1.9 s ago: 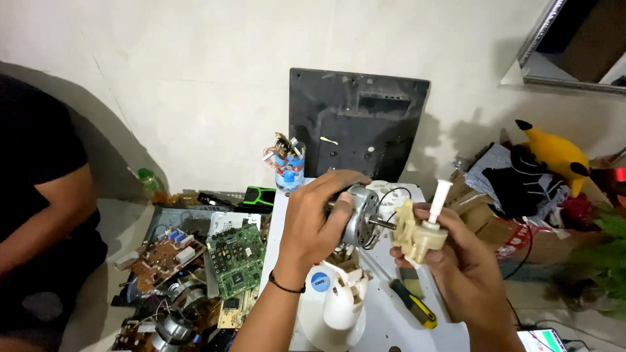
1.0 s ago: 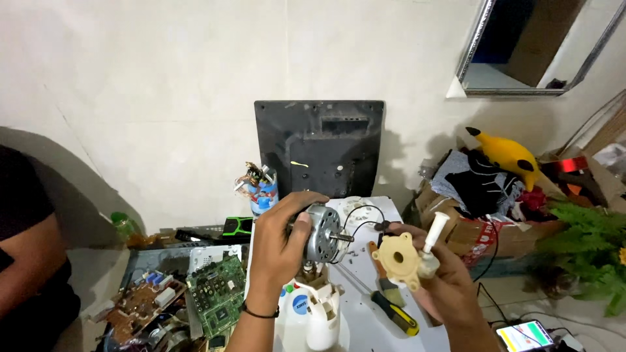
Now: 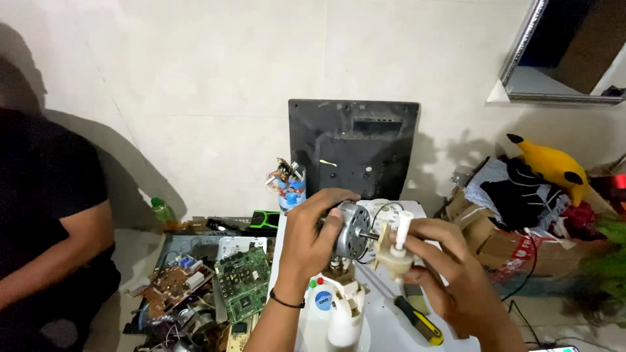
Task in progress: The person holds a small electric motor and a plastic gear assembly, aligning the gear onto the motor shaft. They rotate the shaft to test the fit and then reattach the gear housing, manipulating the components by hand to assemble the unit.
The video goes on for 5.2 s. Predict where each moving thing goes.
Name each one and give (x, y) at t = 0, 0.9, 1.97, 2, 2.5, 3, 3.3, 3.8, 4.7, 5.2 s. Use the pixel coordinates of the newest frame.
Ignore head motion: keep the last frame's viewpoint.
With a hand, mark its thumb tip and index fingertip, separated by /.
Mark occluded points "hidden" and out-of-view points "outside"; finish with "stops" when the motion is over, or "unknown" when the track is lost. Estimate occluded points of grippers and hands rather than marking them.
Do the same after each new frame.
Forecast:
cream plastic gear housing with white knob: (393, 256) (386, 243) (377, 243) (377, 242) (378, 246) (381, 256) stops
right hand: (413, 276)/(402, 242) (409, 262)/(396, 230) (395, 263)/(384, 230) (394, 262)/(386, 230) (387, 271)/(381, 235) (391, 282)/(385, 245) (393, 280)/(381, 243) (395, 279)/(384, 243) (391, 278)/(379, 242) (397, 276)/(379, 238)

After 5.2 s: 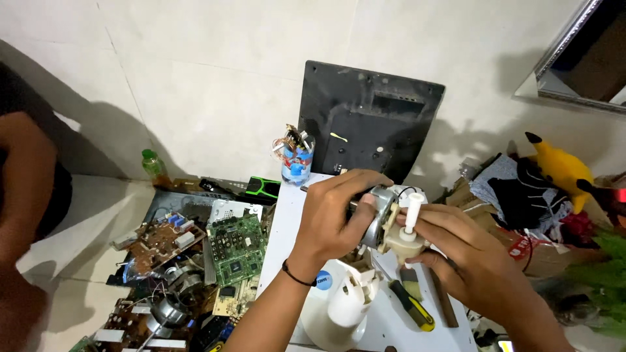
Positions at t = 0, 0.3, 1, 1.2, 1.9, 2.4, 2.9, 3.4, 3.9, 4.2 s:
silver electric fan motor: (377, 216) (378, 216) (377, 217) (380, 215) (385, 214) (382, 213) (380, 212) (385, 208) (394, 206) (397, 203)
cream plastic gear housing with white knob: (404, 240) (409, 239) (414, 238) (422, 234) (431, 232) (420, 230) (409, 229) (418, 236) (411, 238) (408, 240)
left hand: (369, 206)/(388, 187) (369, 203)/(386, 185) (373, 203)/(383, 183) (376, 199)/(380, 181) (375, 198)/(378, 182) (371, 194)/(378, 179) (369, 197)/(390, 182) (399, 213)/(409, 185) (401, 217)/(407, 184) (400, 223)/(408, 183)
right hand: (418, 263)/(405, 222) (421, 260)/(417, 224) (422, 262)/(422, 223) (428, 255)/(422, 213) (436, 244)/(426, 216) (428, 250)/(419, 212) (423, 254)/(416, 214) (428, 264)/(424, 225) (420, 259)/(415, 218) (416, 267)/(412, 213)

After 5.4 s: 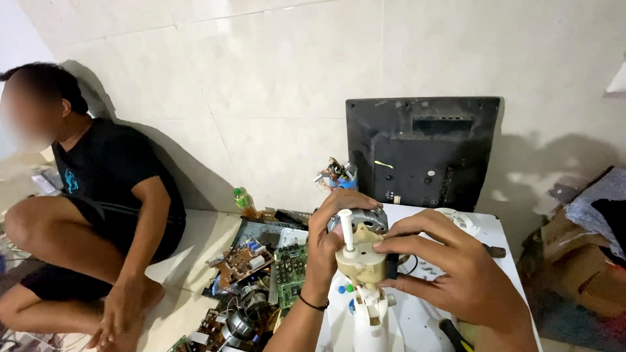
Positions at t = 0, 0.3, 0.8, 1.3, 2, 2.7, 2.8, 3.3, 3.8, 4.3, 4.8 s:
cream plastic gear housing with white knob: (363, 260) (361, 260) (395, 250) (406, 232) (409, 225) (410, 232) (410, 233) (413, 235) (409, 238) (407, 241) (407, 243)
left hand: (339, 232)/(374, 211) (342, 226)/(374, 209) (330, 218)/(355, 197) (315, 229)/(321, 222) (323, 239)/(313, 202) (347, 239)/(342, 212) (349, 239)/(358, 210) (334, 238)/(336, 223) (336, 239)/(340, 229) (335, 242)/(336, 225) (336, 243)/(334, 225)
right hand: (386, 289)/(381, 254) (384, 290)/(379, 255) (419, 271)/(401, 234) (429, 248)/(413, 215) (420, 238)/(409, 214) (418, 257)/(411, 222) (418, 260)/(416, 224) (412, 257)/(416, 230) (412, 261)/(418, 228) (414, 264)/(415, 227) (412, 266)/(415, 229)

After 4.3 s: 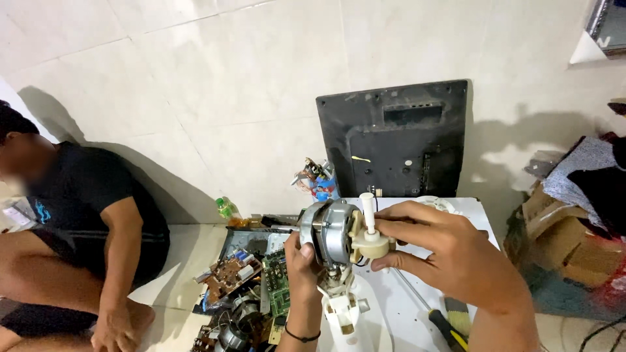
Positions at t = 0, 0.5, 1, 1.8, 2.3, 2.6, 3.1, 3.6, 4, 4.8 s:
silver electric fan motor: (328, 233) (328, 233) (330, 233) (327, 233) (327, 233) (328, 231) (333, 232) (333, 225) (342, 226) (328, 230)
cream plastic gear housing with white knob: (370, 243) (369, 246) (370, 249) (361, 250) (359, 252) (359, 255) (355, 260) (350, 253) (346, 256) (309, 271)
left hand: (308, 248)/(311, 228) (309, 248)/(310, 228) (308, 249)/(314, 223) (302, 245)/(323, 221) (302, 244)/(321, 219) (305, 245)/(322, 220) (303, 243)/(328, 227) (307, 240)/(334, 236) stops
right hand: (379, 267)/(377, 228) (376, 270)/(376, 231) (379, 273)/(376, 233) (380, 280)/(352, 253) (381, 279)/(354, 251) (384, 274)/(348, 237) (370, 287)/(345, 244) (368, 281)/(346, 248) (372, 280)/(341, 251) (322, 299)/(323, 254)

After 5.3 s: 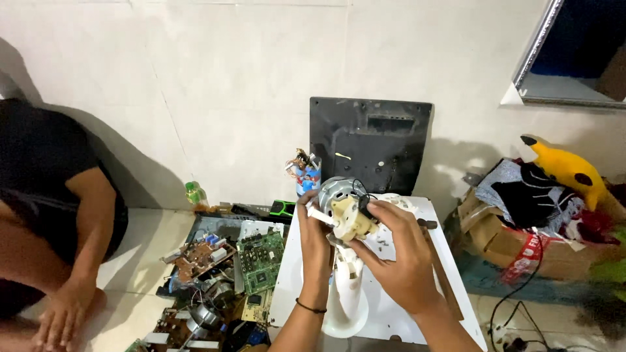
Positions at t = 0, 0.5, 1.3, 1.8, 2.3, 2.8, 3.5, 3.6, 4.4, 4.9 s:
cream plastic gear housing with white knob: (349, 218) (350, 215) (336, 218) (328, 217) (329, 215) (333, 211) (345, 211) (344, 211) (351, 212) (353, 212)
left hand: (318, 213)/(320, 193) (357, 235)/(323, 189) (330, 235)/(323, 194) (321, 233)/(321, 194) (325, 231)/(317, 191) (329, 230)/(317, 189) (350, 229)/(325, 182) (349, 230)/(323, 185) (362, 230)/(331, 183) (363, 230)/(330, 181)
right hand: (352, 243)/(371, 207) (361, 240)/(370, 203) (393, 269)/(391, 250) (380, 294)/(373, 293) stops

